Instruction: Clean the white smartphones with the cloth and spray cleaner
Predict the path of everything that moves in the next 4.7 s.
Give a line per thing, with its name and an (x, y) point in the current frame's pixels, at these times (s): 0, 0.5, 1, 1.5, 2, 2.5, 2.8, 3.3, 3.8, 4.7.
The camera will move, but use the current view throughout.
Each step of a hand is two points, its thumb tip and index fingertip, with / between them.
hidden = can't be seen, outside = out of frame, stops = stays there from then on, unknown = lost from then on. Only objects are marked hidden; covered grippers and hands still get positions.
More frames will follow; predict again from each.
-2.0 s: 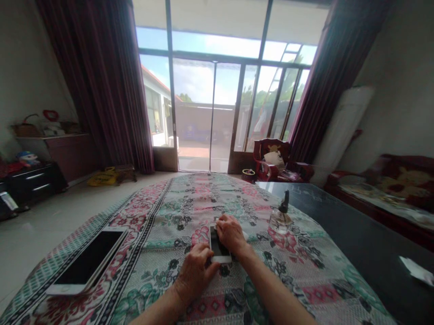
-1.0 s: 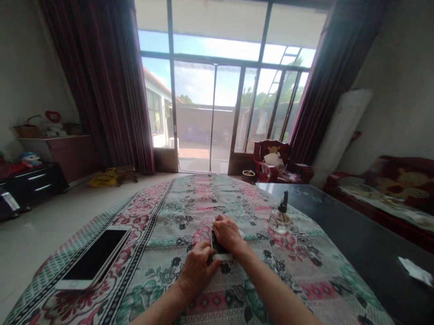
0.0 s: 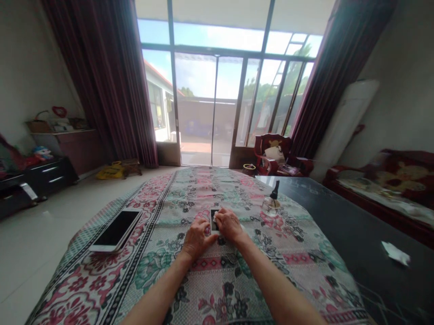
small white cloth: (216, 216) (215, 211) (214, 216) (213, 222) (214, 216) (215, 209) (214, 215) (217, 212) (217, 214) (224, 210)
right hand: (216, 218)/(215, 222) (215, 213)/(214, 218) (212, 209)/(212, 214) (214, 221)/(212, 226) (213, 210)/(213, 214) (216, 214)/(215, 218) (216, 221)/(214, 225) (219, 215)/(216, 218) (219, 217)/(217, 222) (224, 210)/(222, 211)

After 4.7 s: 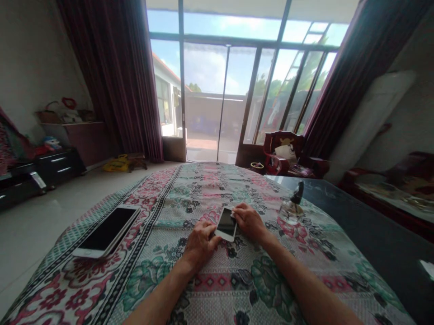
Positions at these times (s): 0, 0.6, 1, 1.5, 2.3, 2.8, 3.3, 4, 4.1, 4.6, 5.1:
small white smartphone: (227, 223) (225, 221) (222, 220) (221, 220) (221, 219) (220, 217) (216, 218) (218, 218) (217, 218) (219, 218) (220, 217)
small white cloth: (233, 214) (233, 214) (229, 215) (230, 215) (228, 214) (231, 213) (213, 217) (218, 214) (213, 216) (223, 209) (229, 209)
left hand: (220, 237)/(222, 233) (227, 241)/(215, 229) (220, 235)/(211, 223) (218, 234)/(210, 222) (219, 236)/(211, 223) (215, 230)/(209, 223) (212, 228)/(209, 220) (213, 227)/(210, 223) (212, 228)/(209, 222) (213, 228)/(209, 222) (209, 225)/(209, 219)
right hand: (234, 214)/(231, 215) (234, 214)/(230, 213) (229, 218)/(226, 217) (230, 218)/(227, 218) (228, 217)/(225, 218) (232, 213)/(229, 215) (215, 220)/(212, 222) (219, 214)/(217, 216) (213, 216)/(212, 220) (224, 209)/(221, 210) (230, 207)/(229, 210)

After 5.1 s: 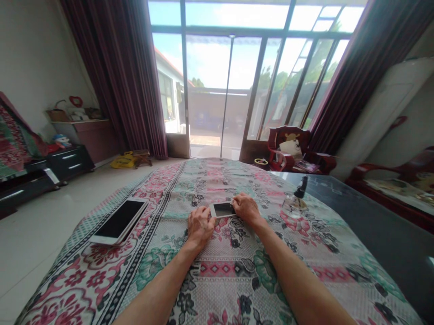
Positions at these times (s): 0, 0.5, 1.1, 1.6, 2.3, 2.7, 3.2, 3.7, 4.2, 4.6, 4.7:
small white cloth: (233, 202) (228, 204) (227, 204) (214, 206) (221, 207) (220, 207) (225, 203) (216, 206) (229, 201) (215, 204) (213, 204)
right hand: (234, 201)/(233, 203) (228, 203)/(229, 207) (228, 203)/(227, 206) (216, 210)/(215, 213) (224, 206)/(223, 209) (223, 205)/(222, 209) (227, 205)/(223, 207) (220, 211)/(214, 208) (231, 204)/(227, 201) (219, 210)/(213, 205) (216, 210)/(210, 206)

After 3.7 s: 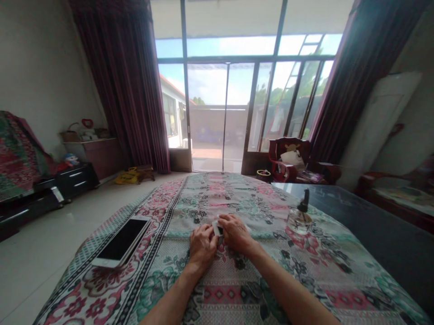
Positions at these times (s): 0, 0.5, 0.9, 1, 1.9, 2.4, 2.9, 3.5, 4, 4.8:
small white cloth: (218, 222) (232, 217) (218, 221) (216, 221) (216, 221) (214, 227) (217, 232) (226, 228) (237, 226) (234, 224)
right hand: (223, 227)/(216, 225) (234, 221)/(230, 217) (222, 226)/(216, 222) (219, 227)/(213, 222) (219, 225)/(214, 222) (219, 229)/(211, 229) (221, 237)/(214, 236) (228, 233)/(224, 233) (238, 228)/(235, 228) (234, 224)/(232, 225)

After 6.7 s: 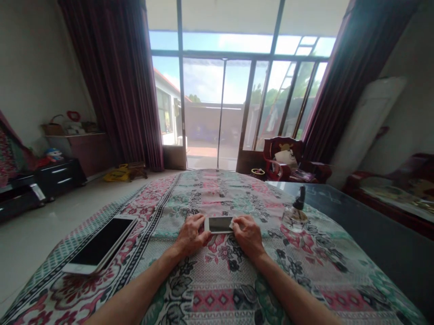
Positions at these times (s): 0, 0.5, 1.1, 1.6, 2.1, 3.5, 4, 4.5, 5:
small white cloth: (233, 224) (232, 223) (234, 218) (238, 224) (240, 231) (230, 223) (226, 222) (210, 229) (223, 223)
right hand: (237, 223)/(232, 223) (235, 223)/(230, 223) (235, 215)/(232, 217) (240, 223)/(237, 224) (244, 231)/(240, 234) (231, 223)/(227, 225) (228, 221)/(223, 222) (216, 230)/(209, 232) (224, 223)/(221, 226)

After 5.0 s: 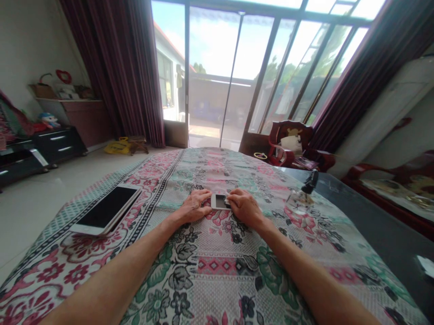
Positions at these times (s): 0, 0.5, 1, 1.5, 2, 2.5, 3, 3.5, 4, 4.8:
small white cloth: (228, 200) (236, 192) (227, 193) (214, 194) (210, 198) (214, 206) (216, 206) (233, 202) (222, 200) (232, 199)
right hand: (229, 200)/(225, 202) (238, 192)/(233, 191) (228, 195)/(225, 197) (216, 197)/(212, 198) (216, 203)/(208, 203) (220, 210)/(211, 210) (220, 210)/(213, 211) (237, 203)/(231, 204) (224, 204)/(221, 205) (235, 200)/(232, 202)

